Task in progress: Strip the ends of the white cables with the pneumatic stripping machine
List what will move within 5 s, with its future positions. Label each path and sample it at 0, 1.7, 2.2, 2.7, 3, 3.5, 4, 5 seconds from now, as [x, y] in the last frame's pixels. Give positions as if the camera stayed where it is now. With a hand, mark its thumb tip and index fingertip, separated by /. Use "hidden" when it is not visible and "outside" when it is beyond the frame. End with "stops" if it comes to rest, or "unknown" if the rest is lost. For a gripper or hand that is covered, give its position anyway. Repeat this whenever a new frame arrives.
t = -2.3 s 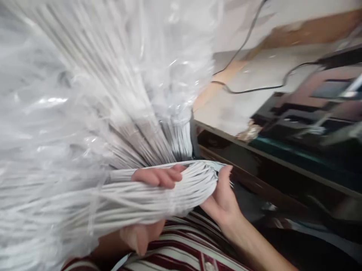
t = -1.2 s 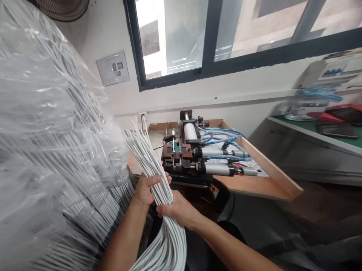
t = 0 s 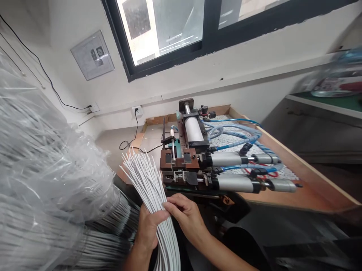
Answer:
bundle of white cables: [158, 207] hidden [151, 212] [149, 206] [149, 206] [158, 199] [158, 196] [162, 200]
single white cable: hidden [179, 179] [184, 206] [183, 207] [182, 208] [195, 249] hidden hidden
right hand: [167, 204]/[163, 205] [179, 179]/[173, 181] [187, 222]/[182, 232] unknown

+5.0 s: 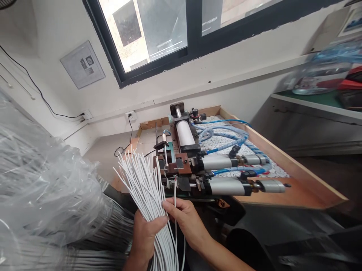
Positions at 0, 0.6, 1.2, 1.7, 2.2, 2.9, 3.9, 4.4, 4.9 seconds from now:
bundle of white cables: [154, 211] [148, 207] [148, 201] [154, 212] [151, 213] [150, 213] [152, 211] [146, 211] [147, 212]
small bunch of stripped white cables: hidden hidden hidden [182, 208] [186, 209] [189, 212] [182, 207] [204, 228] [211, 233]
single white cable: [175, 203] [192, 209] [192, 202] hidden hidden hidden hidden hidden hidden
single white cable: hidden hidden hidden hidden hidden hidden [166, 201] [178, 217] [179, 221]
left hand: [167, 216]/[162, 201] [156, 207]/[155, 201] [158, 202]/[155, 197] [166, 218]/[161, 207] [163, 219]/[159, 211] [161, 215]/[157, 210] [165, 216]/[164, 214] [159, 213]/[154, 209] [160, 215]/[155, 210]
right hand: [164, 202]/[163, 209] [173, 208]/[170, 217] [173, 197]/[170, 204] [168, 199]/[166, 204] [171, 202]/[171, 210] [171, 206]/[170, 215] [168, 205]/[165, 211] [183, 238]/[181, 241] [187, 241]/[182, 244]

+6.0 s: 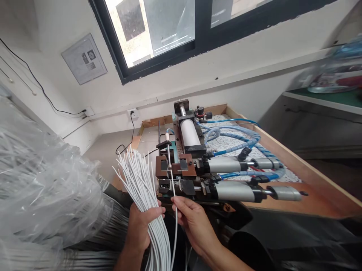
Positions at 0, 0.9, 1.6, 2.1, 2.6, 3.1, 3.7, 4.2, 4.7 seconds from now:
bundle of white cables: [149, 205] [149, 206] [149, 203] [153, 208] [149, 203] [152, 206] [152, 210] stops
small bunch of stripped white cables: hidden hidden hidden [184, 212] [186, 208] [178, 206] [191, 212] [183, 209] [196, 219]
single white cable: [175, 202] [188, 206] [190, 197] hidden hidden hidden hidden hidden hidden
single white cable: hidden hidden hidden hidden hidden [164, 194] [176, 205] [173, 199] hidden
left hand: [161, 209]/[158, 203] [161, 209]/[158, 204] [159, 206]/[155, 201] [166, 212]/[164, 205] [162, 206]/[158, 200] [166, 211]/[164, 204] [166, 215]/[162, 208] [166, 215]/[165, 204] [161, 216]/[158, 211]
right hand: [175, 198]/[171, 202] [174, 200]/[171, 205] [172, 193]/[174, 201] [169, 202]/[168, 207] [173, 194]/[171, 197] [166, 199]/[166, 205] [174, 205]/[171, 206] [167, 204]/[165, 210] [175, 217]/[174, 229]

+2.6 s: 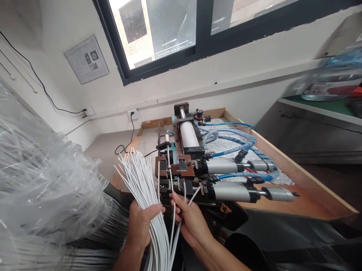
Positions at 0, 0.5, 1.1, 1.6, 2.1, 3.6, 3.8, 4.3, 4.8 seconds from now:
bundle of white cables: [149, 202] [152, 205] [152, 208] [152, 209] [150, 210] [156, 217] [154, 218] [150, 218] [148, 217]
small bunch of stripped white cables: [184, 207] [177, 204] [190, 211] [182, 208] [194, 217] [185, 211] [192, 220] [187, 220] [192, 221]
single white cable: hidden [163, 193] [175, 203] [172, 198] hidden hidden hidden hidden hidden
single white cable: hidden hidden hidden hidden hidden [167, 199] [175, 208] [172, 210] hidden
left hand: [161, 205]/[157, 199] [165, 210]/[164, 202] [165, 214]/[162, 206] [165, 213]/[164, 203] [160, 214]/[157, 209] [170, 227]/[169, 209] [167, 225]/[165, 218] [162, 223]/[158, 218] [160, 222]/[157, 218]
right hand: [172, 193]/[170, 197] [166, 197]/[165, 204] [173, 203]/[170, 205] [166, 202]/[164, 209] [174, 215]/[173, 227] [168, 206]/[167, 211] [173, 213]/[172, 220] [170, 213]/[170, 222] [174, 215]/[173, 224]

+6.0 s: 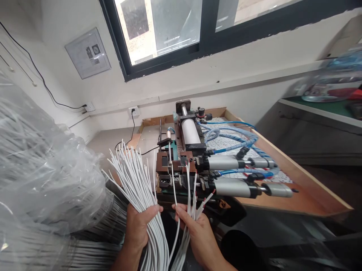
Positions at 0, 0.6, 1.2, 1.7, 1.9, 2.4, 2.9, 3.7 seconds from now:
bundle of white cables: [146, 204] [155, 215] [148, 212] [142, 208] [145, 211] [153, 221] [157, 228] [153, 223]
small bunch of stripped white cables: [192, 213] [185, 207] [191, 208] [188, 232] [187, 243] [192, 249] [193, 260] [192, 250]
single white cable: hidden [170, 196] [174, 200] [166, 220] [164, 232] [170, 239] [175, 245] [173, 240]
left hand: [159, 206]/[154, 200] [170, 222]/[166, 208] [160, 216]/[157, 209] [156, 210]/[153, 208] [159, 216]/[156, 210] [169, 230]/[164, 216] [174, 240]/[168, 227] [168, 232]/[165, 219]
right hand: [176, 206]/[173, 210] [170, 201]/[168, 204] [176, 201]/[171, 207] [175, 236]/[171, 249] [175, 244]/[171, 265] [179, 246]/[187, 256] [177, 258]/outside [176, 249]/[175, 247]

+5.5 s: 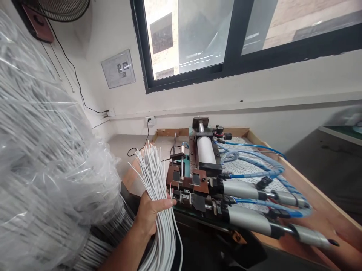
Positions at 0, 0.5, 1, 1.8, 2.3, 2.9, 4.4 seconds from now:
bundle of white cables: [158, 194] [159, 189] [166, 191] [159, 192] [163, 208] [156, 205] [162, 230]
single white cable: [173, 211] [172, 200] [181, 198] [174, 205] [184, 222] [187, 217] [186, 232]
left hand: [172, 202]/[168, 196] [171, 198]/[171, 193] [180, 203]/[180, 197] [172, 201]/[173, 196] [179, 218]/[179, 212] [170, 211]/[166, 202] [178, 244]/[176, 236]

